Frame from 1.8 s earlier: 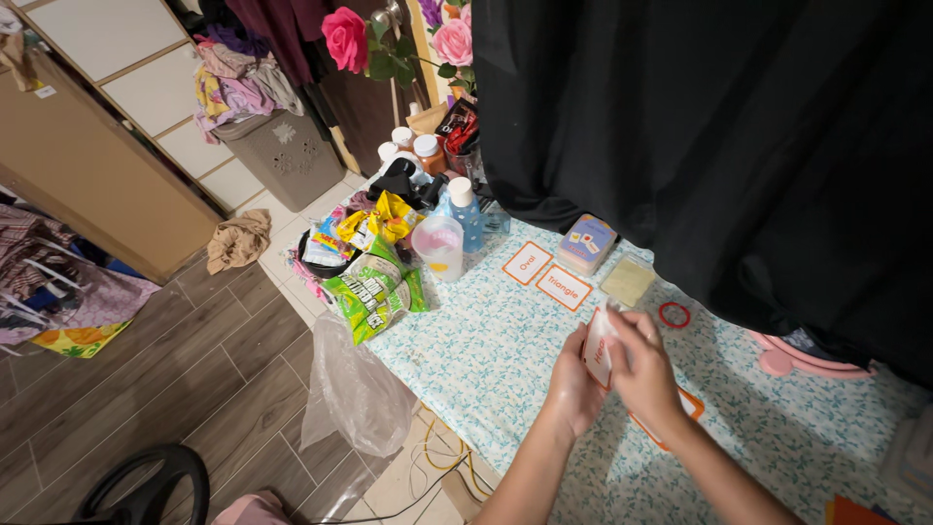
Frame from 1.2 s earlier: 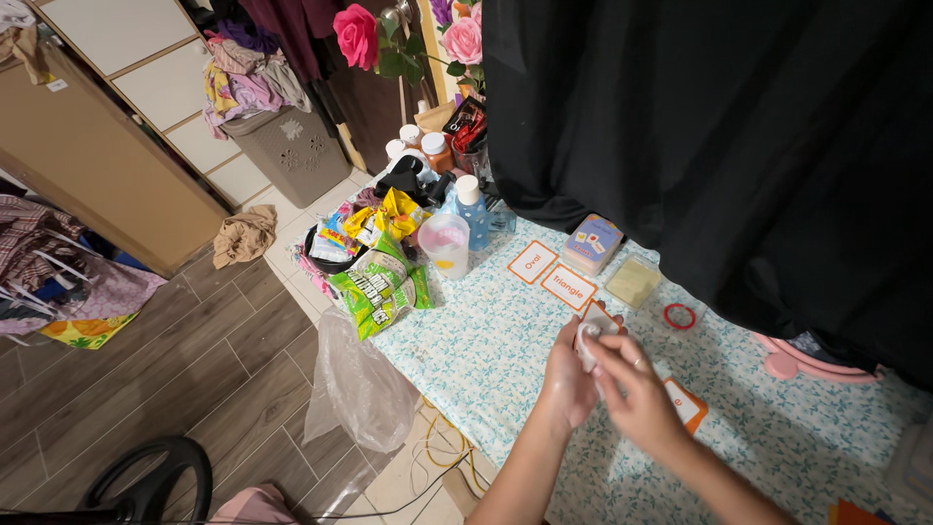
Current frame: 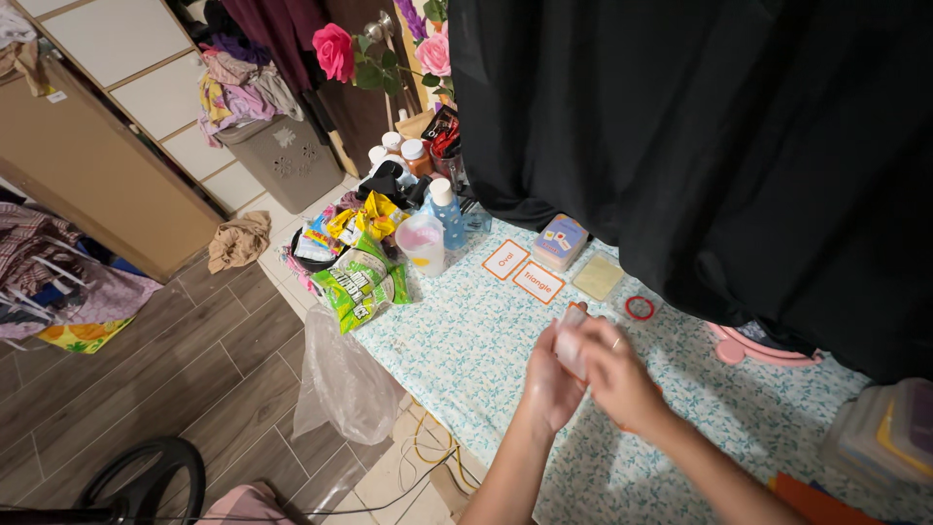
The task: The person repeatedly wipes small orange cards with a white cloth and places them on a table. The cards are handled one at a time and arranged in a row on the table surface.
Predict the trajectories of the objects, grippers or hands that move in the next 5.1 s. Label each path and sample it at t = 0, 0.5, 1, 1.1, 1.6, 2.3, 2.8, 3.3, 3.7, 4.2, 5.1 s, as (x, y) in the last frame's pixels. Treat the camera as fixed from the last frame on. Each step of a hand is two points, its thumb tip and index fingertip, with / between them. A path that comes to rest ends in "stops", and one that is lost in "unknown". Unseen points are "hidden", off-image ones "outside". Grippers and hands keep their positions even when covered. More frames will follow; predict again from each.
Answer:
white cloth: (570, 344) (591, 325) (572, 355) (562, 363) (577, 345) (607, 348) (619, 351) (621, 350) (658, 350) (676, 357) (602, 335)
orange-bordered Heart card: (573, 347) (584, 360) (580, 345) (576, 350) (563, 370) (488, 291) (485, 284) stops
orange-bordered Square card: (623, 390) (623, 390) (623, 390) (623, 390) (623, 390) (623, 390) (623, 390) (623, 390) (637, 380) (629, 371) (595, 382)
left hand: (557, 322)/(591, 319) (567, 338)/(598, 334) (552, 340)/(592, 337) (549, 342)/(588, 339) (541, 342)/(574, 343) (490, 298)/(478, 293) (480, 296)/(468, 283) (490, 293)/(478, 281) (638, 396)/(608, 364) (624, 363)/(610, 349) (580, 334)/(613, 331)
right hand: (588, 361)/(566, 339) (598, 361)/(585, 323) (586, 385)/(565, 353) (577, 392)/(557, 363) (582, 376)/(566, 347) (616, 369)/(612, 349) (626, 369)/(622, 349) (629, 371)/(626, 350) (663, 368)/(662, 348) (679, 372)/(681, 352) (602, 371)/(596, 341)

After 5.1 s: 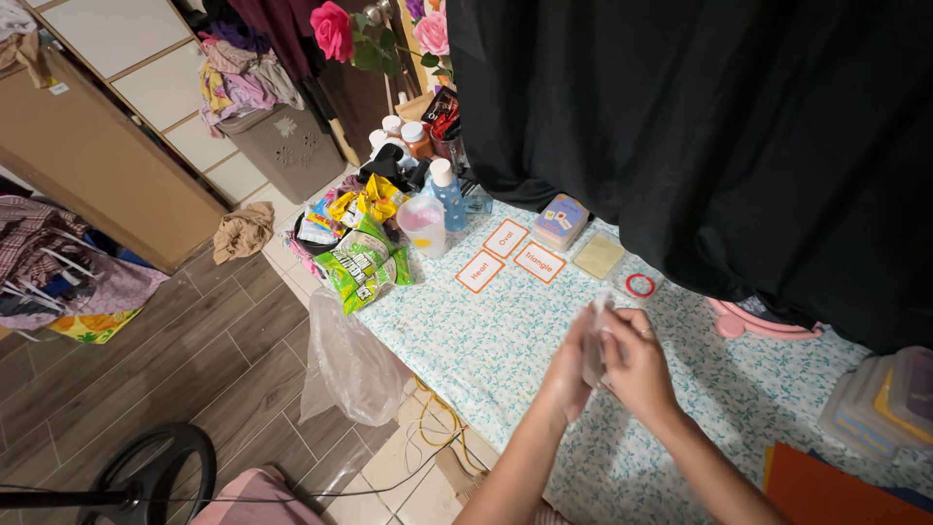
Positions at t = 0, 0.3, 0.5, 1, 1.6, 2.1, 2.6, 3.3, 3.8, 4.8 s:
white cloth: (602, 312) (588, 330) (589, 328) (593, 312) (597, 316) (598, 320) (580, 345) (579, 328) (592, 316) (591, 325)
orange-bordered Square card: (593, 351) (589, 355) (592, 344) (590, 354) (590, 354) (589, 347) (578, 324) (583, 336) (585, 357) (588, 351)
left hand: (581, 312)/(614, 309) (578, 315)/(593, 299) (578, 310)/(598, 294) (583, 319)/(613, 316) (578, 318)/(604, 298) (576, 314)/(601, 298) (566, 308)/(589, 290) (570, 317)/(603, 306) (572, 322)/(605, 319) (578, 317)/(616, 310)
right hand: (603, 347)/(596, 319) (599, 365)/(588, 332) (599, 359)/(590, 332) (598, 344)/(592, 318) (605, 343)/(597, 313) (604, 354)/(598, 327) (590, 373)/(582, 344) (592, 354)/(583, 326) (595, 344)/(588, 316) (600, 359)/(589, 337)

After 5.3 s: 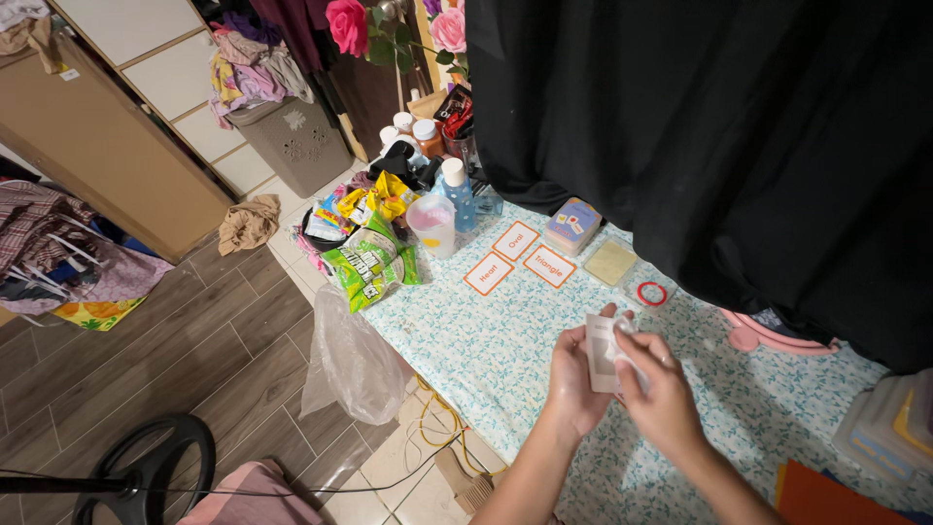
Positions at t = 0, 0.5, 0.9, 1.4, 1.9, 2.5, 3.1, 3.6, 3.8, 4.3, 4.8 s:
white cloth: (621, 335) (594, 341) (605, 374) (655, 356) (593, 355) (587, 341) (602, 337) (601, 344) (624, 332) (603, 342) (589, 361)
orange-bordered Square card: (602, 354) (600, 361) (608, 355) (619, 349) (602, 340) (594, 353) (602, 354) (603, 350) (608, 350) (608, 336) (605, 337)
left hand: (582, 328)/(616, 305) (593, 337)/(631, 325) (596, 323)/(620, 316) (619, 344)/(606, 310) (576, 315)/(603, 305) (578, 319)/(612, 311) (575, 314)/(625, 313) (569, 312)/(617, 306) (575, 313)/(623, 308) (571, 308)/(623, 303) (565, 307)/(623, 307)
right hand: (617, 370)/(612, 338) (608, 363)/(598, 332) (607, 388)/(606, 357) (645, 348)/(635, 329) (597, 379)/(592, 351) (600, 359)/(586, 335) (614, 355)/(607, 326) (614, 367)/(609, 341) (627, 357)/(627, 330) (607, 373)/(605, 347) (600, 380)/(596, 354)

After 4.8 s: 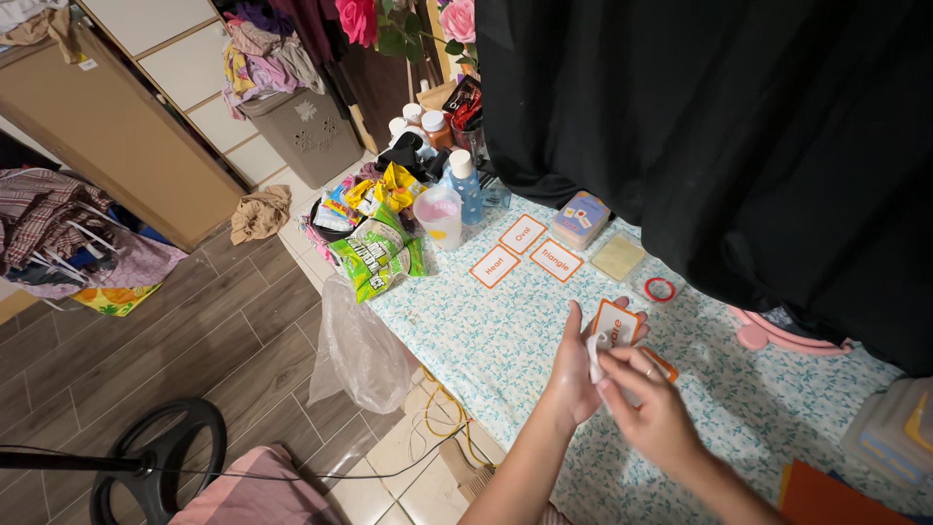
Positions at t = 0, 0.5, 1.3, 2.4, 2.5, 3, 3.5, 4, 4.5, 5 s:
white cloth: (595, 356) (629, 323) (635, 309) (615, 332) (604, 345) (619, 330) (602, 332) (559, 320) (552, 299) (533, 321)
orange-bordered Square card: (612, 332) (614, 343) (619, 349) (618, 328) (616, 330) (608, 340) (601, 332) (564, 336) (536, 332) (538, 312)
left hand: (572, 301)/(631, 303) (574, 309)/(629, 305) (592, 317)/(634, 317) (595, 320)/(631, 317) (594, 321)/(634, 322) (580, 317)/(628, 319) (570, 315)/(621, 323) (553, 315)/(589, 311) (520, 314)/(550, 307) (518, 304)/(553, 298)
right hand: (606, 375)/(602, 349) (620, 359)/(614, 329) (627, 340)/(627, 312) (616, 367)/(612, 339) (612, 367)/(609, 338) (614, 369)/(609, 336) (599, 363)/(594, 336) (568, 342)/(558, 314) (551, 335)/(544, 305) (537, 350)/(524, 323)

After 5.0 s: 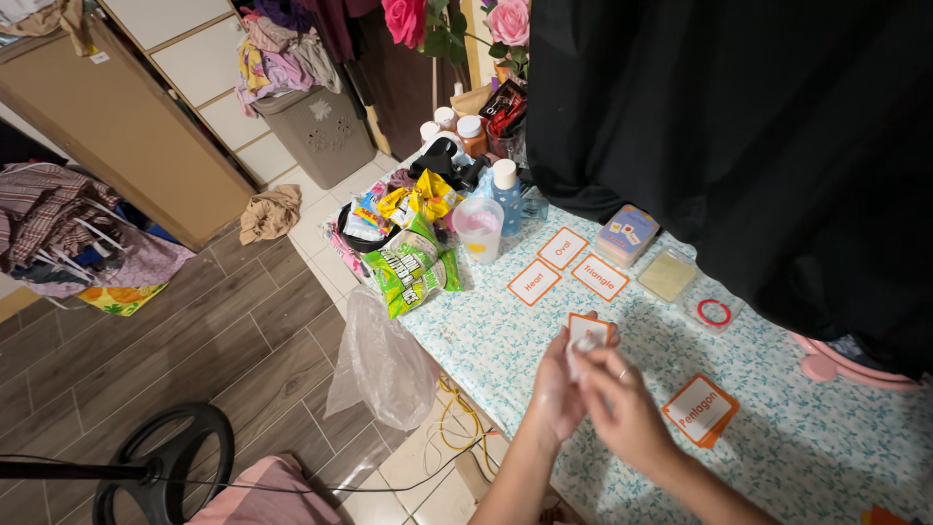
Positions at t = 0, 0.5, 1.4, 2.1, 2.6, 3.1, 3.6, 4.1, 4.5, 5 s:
white cloth: (582, 351) (581, 364) (612, 319) (624, 370) (633, 378) (664, 367) (732, 363) (744, 366) (683, 362) (680, 353)
orange-bordered Square card: (588, 341) (595, 343) (602, 358) (488, 316) (496, 313) stops
orange-bordered Pentagon card: (698, 408) (698, 408) (698, 408) (698, 408) (698, 408) (698, 408) (734, 402) (721, 386) (748, 356) (756, 371)
left hand: (563, 330)/(602, 325) (567, 331)/(611, 327) (582, 331)/(614, 336) (490, 314)/(480, 305) (498, 311)/(480, 303) (563, 327)/(553, 315) (703, 404)/(671, 364) (678, 373)/(670, 362) (659, 323)/(702, 334) (656, 325)/(702, 341)
right hand: (586, 383)/(573, 353) (594, 390)/(579, 358) (610, 358)/(602, 325) (631, 384)/(623, 365) (638, 390)/(632, 370) (666, 379)/(660, 359) (734, 377)/(735, 361) (745, 372)/(745, 354) (684, 390)/(685, 361) (678, 379)/(671, 359)

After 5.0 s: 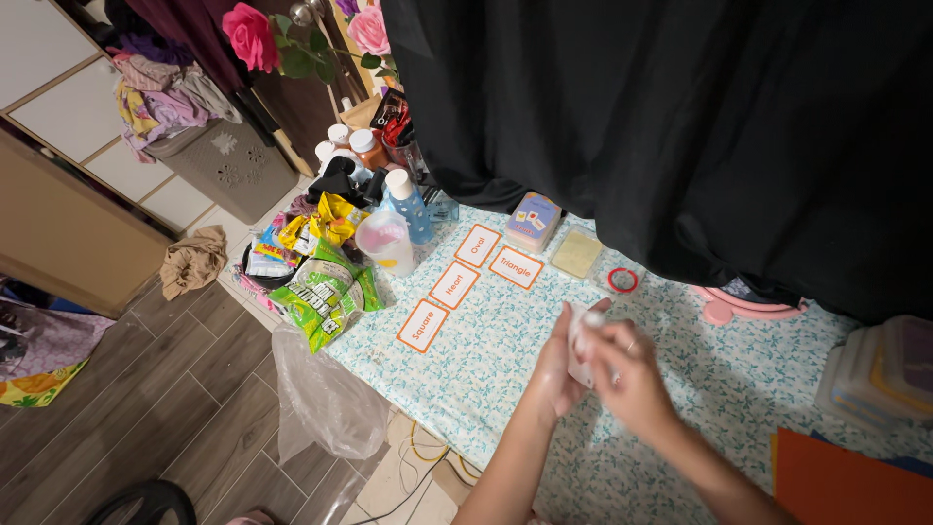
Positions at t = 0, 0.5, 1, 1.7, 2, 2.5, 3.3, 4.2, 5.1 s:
white cloth: (585, 330) (595, 321) (583, 326) (575, 326) (562, 333) (555, 355) (561, 342) (571, 324) (566, 342)
orange-bordered Pentagon card: (582, 354) (581, 364) (568, 374) (559, 370) (543, 344) (528, 346) (523, 356) (547, 373) (544, 341)
left hand: (564, 306)/(611, 311) (577, 307)/(614, 314) (574, 313)/(609, 318) (568, 313)/(606, 315) (552, 305)/(590, 296) (533, 301)/(568, 283) (521, 304)/(559, 287) (556, 315)/(596, 314) (547, 313)/(588, 302)
right hand: (587, 356)/(577, 337) (597, 339)/(593, 309) (591, 345)/(585, 314) (584, 344)/(578, 314) (568, 357)/(559, 326) (558, 378)/(549, 347) (559, 367)/(550, 339) (576, 345)/(567, 311) (575, 391)/(559, 361)

